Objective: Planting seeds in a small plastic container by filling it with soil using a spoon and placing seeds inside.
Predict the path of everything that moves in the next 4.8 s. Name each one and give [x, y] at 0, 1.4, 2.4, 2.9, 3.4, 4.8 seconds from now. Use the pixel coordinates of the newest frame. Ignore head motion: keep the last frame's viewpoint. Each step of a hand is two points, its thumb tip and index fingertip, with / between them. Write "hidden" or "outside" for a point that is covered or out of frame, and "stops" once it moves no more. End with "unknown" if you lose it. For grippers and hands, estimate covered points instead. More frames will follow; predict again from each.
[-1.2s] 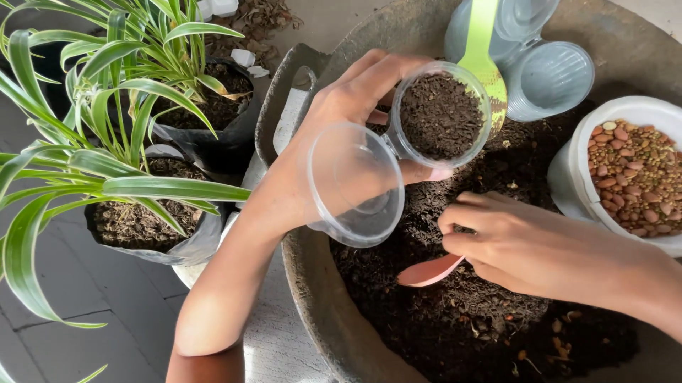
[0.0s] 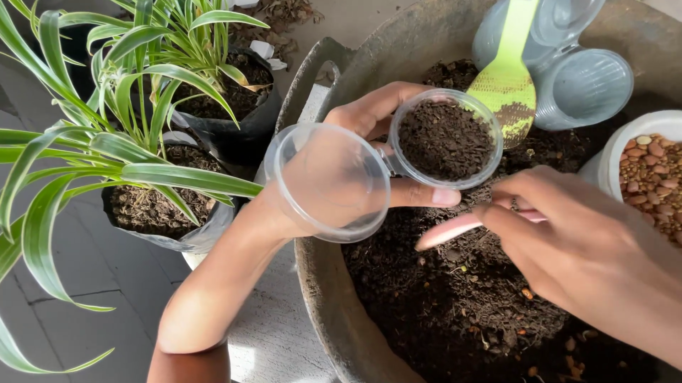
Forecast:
clear plastic cup with hinged lid and soil: [444, 139] [448, 152] [443, 189] [443, 184] stops
pink plastic spoon: [469, 222] [426, 258] [542, 141] [529, 157] [514, 199] [556, 165]
left hand: [449, 202]/[454, 106] [451, 214]/[459, 116] [440, 247]/[456, 174] [436, 240]/[460, 157] [435, 245]/[462, 157] [434, 238]/[459, 148]
right hand: [510, 225]/[488, 218] [434, 266]/[416, 264] [547, 172]/[532, 146] [567, 176]/[567, 147] [567, 195]/[554, 194] [569, 188]/[571, 137]

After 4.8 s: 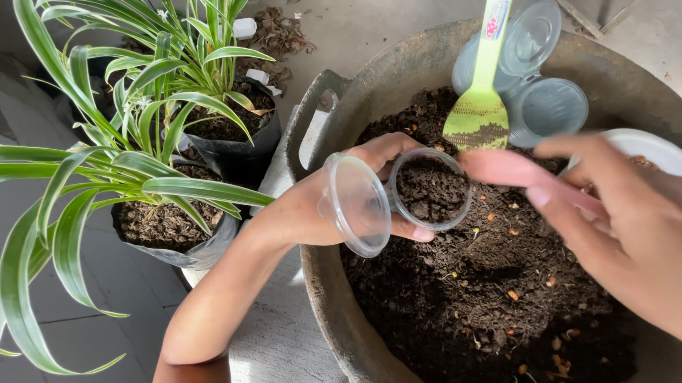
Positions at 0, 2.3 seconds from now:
clear plastic cup with hinged lid and soil: [429, 189] [432, 220]
pink plastic spoon: [527, 176] [501, 236]
left hand: [424, 238]/[443, 161] [422, 268]/[445, 200]
right hand: [538, 194]/[537, 151] [649, 122]/[575, 86]

